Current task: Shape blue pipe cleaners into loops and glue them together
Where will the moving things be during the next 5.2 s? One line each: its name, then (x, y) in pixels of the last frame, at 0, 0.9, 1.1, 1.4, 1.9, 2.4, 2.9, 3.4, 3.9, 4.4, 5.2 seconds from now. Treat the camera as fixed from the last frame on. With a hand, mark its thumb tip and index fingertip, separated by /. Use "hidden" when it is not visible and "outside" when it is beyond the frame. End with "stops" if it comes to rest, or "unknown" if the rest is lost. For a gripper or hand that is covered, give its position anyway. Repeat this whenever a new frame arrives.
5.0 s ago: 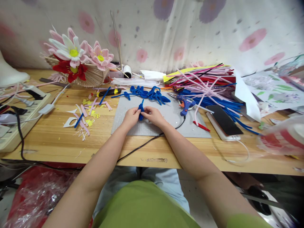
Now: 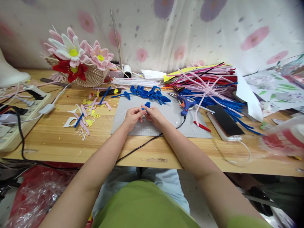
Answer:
blue pipe cleaner petal: (147, 106) (140, 112) (140, 111) (138, 110) (138, 110) (137, 107) (136, 106) (133, 104) (136, 107) (138, 113) (137, 112)
left hand: (148, 111)/(143, 116) (135, 108)/(132, 112) (139, 106)/(135, 107) (144, 106)/(139, 110) (144, 108)/(142, 112) (141, 105)/(138, 107) (141, 105)/(138, 107) (141, 105)/(140, 106) (139, 114)/(141, 104) (143, 112)/(140, 107) (142, 110)/(138, 107)
right hand: (141, 103)/(146, 112) (148, 112)/(148, 111) (142, 117)/(145, 118) (140, 117)/(141, 119) (137, 116)/(141, 119) (139, 114)/(142, 117) (139, 114)/(141, 115) (141, 111)/(140, 111) (145, 108)/(143, 109) (144, 110)/(141, 109) (164, 103)/(165, 103)

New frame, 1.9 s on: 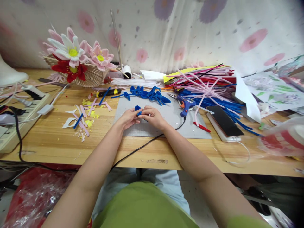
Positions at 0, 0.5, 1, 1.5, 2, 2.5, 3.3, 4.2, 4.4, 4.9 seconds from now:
blue pipe cleaner petal: (138, 110) (137, 108) (136, 106) (133, 105) (136, 108) (138, 113) (138, 113) (135, 110) stops
blue hot glue gun: (185, 104) (185, 104) (185, 104) (185, 104) (185, 104) (185, 104) (185, 104) (182, 93) (166, 100) (159, 105)
left hand: (144, 109)/(142, 112) (141, 105)/(139, 108) (141, 106)/(139, 108) (142, 106)/(140, 107) (139, 114)/(142, 104) (144, 113)/(140, 107) (142, 111)/(138, 107) (138, 108)/(136, 103) (137, 110)/(137, 103) (138, 111)/(138, 104)
right hand: (137, 116)/(141, 120) (139, 115)/(143, 118) (139, 114)/(141, 115) (141, 112)/(140, 112) (145, 109)/(143, 110) (144, 111)/(142, 110) (164, 103)/(165, 104) (173, 102)/(177, 97) (162, 108)/(163, 104) (157, 108)/(157, 110)

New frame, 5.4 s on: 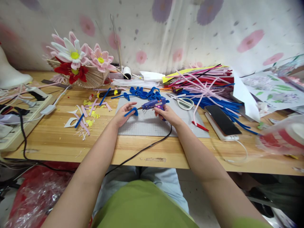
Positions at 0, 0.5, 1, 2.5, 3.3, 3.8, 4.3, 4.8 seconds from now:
blue pipe cleaner petal: (134, 111) (134, 111) (134, 111) (133, 110) (137, 112) (138, 115) (138, 118) (142, 109)
blue hot glue gun: (156, 104) (156, 104) (156, 104) (161, 101) (181, 99) (183, 102) stops
left hand: (137, 111)/(136, 103) (137, 111)/(136, 104) (137, 111)/(137, 104) (135, 110)/(136, 103) (137, 112)/(134, 106) (139, 114)/(136, 109) (140, 116)/(140, 113) (138, 113)/(139, 109)
right hand: (154, 108)/(155, 110) (154, 108)/(156, 110) (154, 108)/(157, 110) (160, 104)/(159, 108) (174, 108)/(185, 104) (139, 116)/(140, 113) (139, 118)/(144, 116) (145, 109)/(147, 101)

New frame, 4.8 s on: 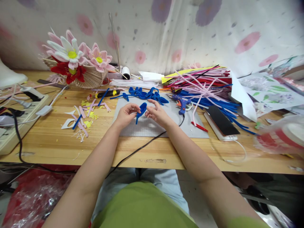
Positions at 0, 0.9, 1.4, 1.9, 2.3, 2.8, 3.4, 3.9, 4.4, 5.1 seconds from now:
blue pipe cleaner petal: (142, 110) (150, 109) (150, 109) (149, 109) (147, 109) (147, 109) (139, 103) (134, 101) (134, 101) (140, 104)
left hand: (138, 114)/(139, 110) (143, 114)/(144, 112) (143, 115)/(143, 113) (142, 115)/(142, 115) (141, 114)/(140, 114) (141, 115)/(141, 115) (135, 109)/(134, 109) (130, 108)/(130, 108) (130, 108)/(129, 108) (135, 110)/(136, 110)
right hand: (145, 109)/(146, 101) (146, 109)/(150, 105) (145, 110)/(149, 106) (144, 110)/(147, 107) (144, 112)/(148, 109) (143, 113)/(147, 111) (152, 103)/(154, 104) (168, 98)/(168, 98) (162, 98)/(164, 94) (142, 104)/(143, 100)

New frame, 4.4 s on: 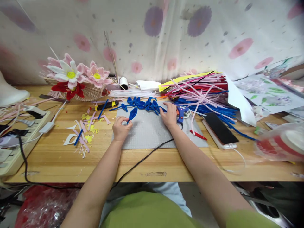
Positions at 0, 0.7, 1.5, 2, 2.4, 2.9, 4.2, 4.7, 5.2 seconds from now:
blue pipe cleaner petal: (133, 114) (139, 116) (136, 116) (136, 115) (130, 114) (128, 112) (136, 115) stops
left hand: (129, 121)/(128, 121) (134, 123)/(135, 122) (133, 122)/(133, 122) (132, 122)/(133, 122) (128, 121)/(128, 121) (126, 120)/(125, 120) (139, 120)/(138, 122) (144, 118)/(140, 121) (145, 120)/(138, 123)
right hand: (160, 109)/(162, 104) (141, 116)/(142, 112) (138, 116)/(143, 113) (142, 113)/(142, 114) (146, 115)/(148, 114) (144, 116)/(144, 114) (137, 114)/(137, 114) (139, 114)/(140, 115) (137, 116)/(139, 116)

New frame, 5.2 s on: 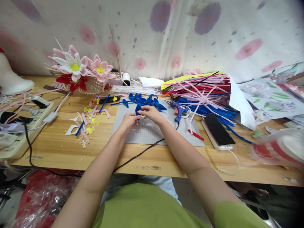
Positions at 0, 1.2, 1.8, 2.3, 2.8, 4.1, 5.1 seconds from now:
blue pipe cleaner petal: (138, 110) (133, 113) (139, 111) (128, 105) (138, 103) (142, 107) (142, 107)
left hand: (144, 116)/(138, 119) (138, 110)/(133, 102) (136, 112)/(139, 115) (135, 108)/(135, 111) (139, 108)/(138, 108) (141, 99)/(141, 96) (140, 96)/(137, 96)
right hand: (138, 111)/(139, 112) (135, 112)/(140, 117) (145, 104)/(148, 110) (148, 106)/(150, 111) (150, 109)/(149, 108) (154, 106)/(153, 107) (151, 106)/(151, 109)

